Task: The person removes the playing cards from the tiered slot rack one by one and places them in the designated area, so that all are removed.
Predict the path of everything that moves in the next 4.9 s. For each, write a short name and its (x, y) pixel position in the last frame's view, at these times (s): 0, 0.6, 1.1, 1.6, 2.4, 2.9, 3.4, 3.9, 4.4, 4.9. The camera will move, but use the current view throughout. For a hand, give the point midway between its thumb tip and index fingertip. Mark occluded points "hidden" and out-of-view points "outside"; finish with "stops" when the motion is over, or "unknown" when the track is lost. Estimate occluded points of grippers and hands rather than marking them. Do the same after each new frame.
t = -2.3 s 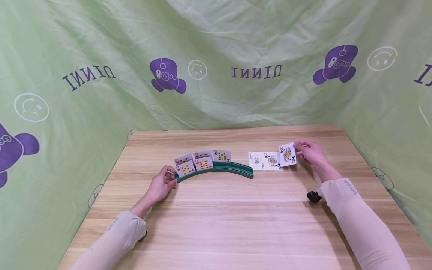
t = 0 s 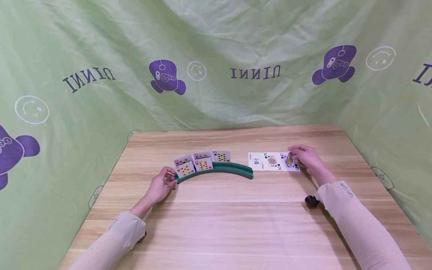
right hand: (291, 149) (283, 149) (277, 150) (269, 152) (257, 152) (249, 152) (240, 152) (234, 153) (231, 154) (229, 154)

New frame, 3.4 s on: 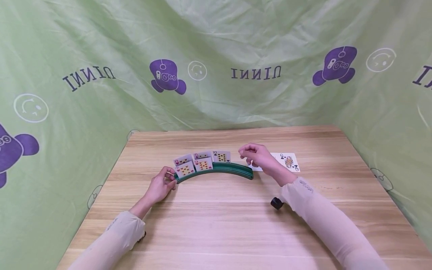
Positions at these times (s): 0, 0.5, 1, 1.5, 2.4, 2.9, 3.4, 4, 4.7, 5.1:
ten of spades playing card: (221, 158) (221, 158) (221, 158) (222, 158) (229, 154) (237, 154) (245, 152) (255, 150) (270, 148) (278, 146)
right hand: (240, 153) (234, 153) (231, 154) (230, 154) (237, 147) (243, 146) (252, 143) (262, 142) (278, 140) (287, 138)

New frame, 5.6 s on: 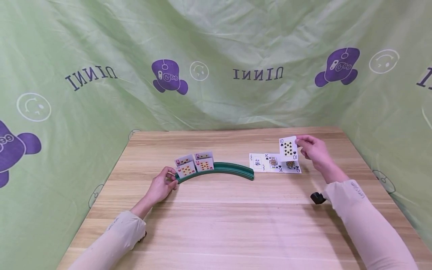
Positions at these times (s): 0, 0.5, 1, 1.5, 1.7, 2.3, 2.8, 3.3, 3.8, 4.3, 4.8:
ten of spades playing card: (288, 149) (297, 151) (304, 153) (308, 156) (309, 158) (308, 164) stops
right hand: (297, 140) (305, 142) (311, 144) (314, 147) (316, 148) (318, 150) (312, 149) (303, 148) (294, 149) (284, 149) (274, 149)

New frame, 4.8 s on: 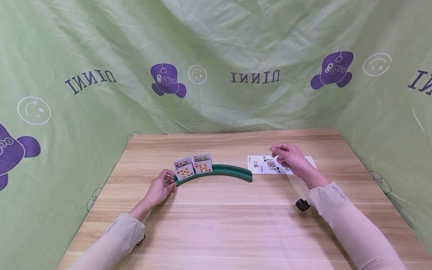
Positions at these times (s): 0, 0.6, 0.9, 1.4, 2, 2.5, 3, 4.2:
right hand: (272, 151) (261, 153) (255, 154) (247, 156) (235, 159) (226, 162) (220, 163) (211, 165)

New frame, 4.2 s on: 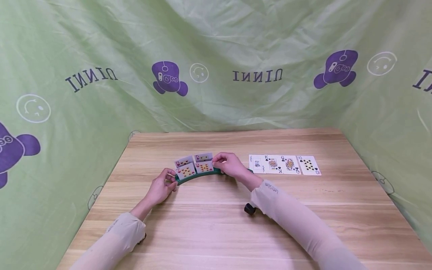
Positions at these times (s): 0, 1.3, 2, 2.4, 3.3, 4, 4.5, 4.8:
ten of hearts playing card: (205, 168) (211, 171) (219, 170) (225, 168) (242, 168) (254, 170) (262, 173) (264, 178)
right hand: (212, 164) (215, 163) (224, 161) (231, 159) (249, 159) (263, 160) (271, 164) (272, 169)

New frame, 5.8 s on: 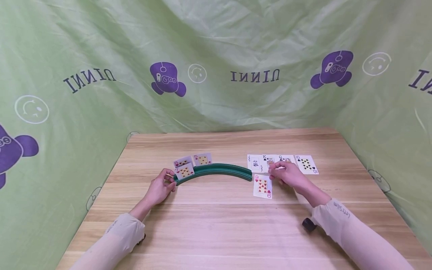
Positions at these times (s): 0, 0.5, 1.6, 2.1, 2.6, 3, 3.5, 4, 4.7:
right hand: (271, 171) (261, 166) (238, 157) (227, 157) (219, 156) (215, 156) (211, 156) (210, 157) (213, 152)

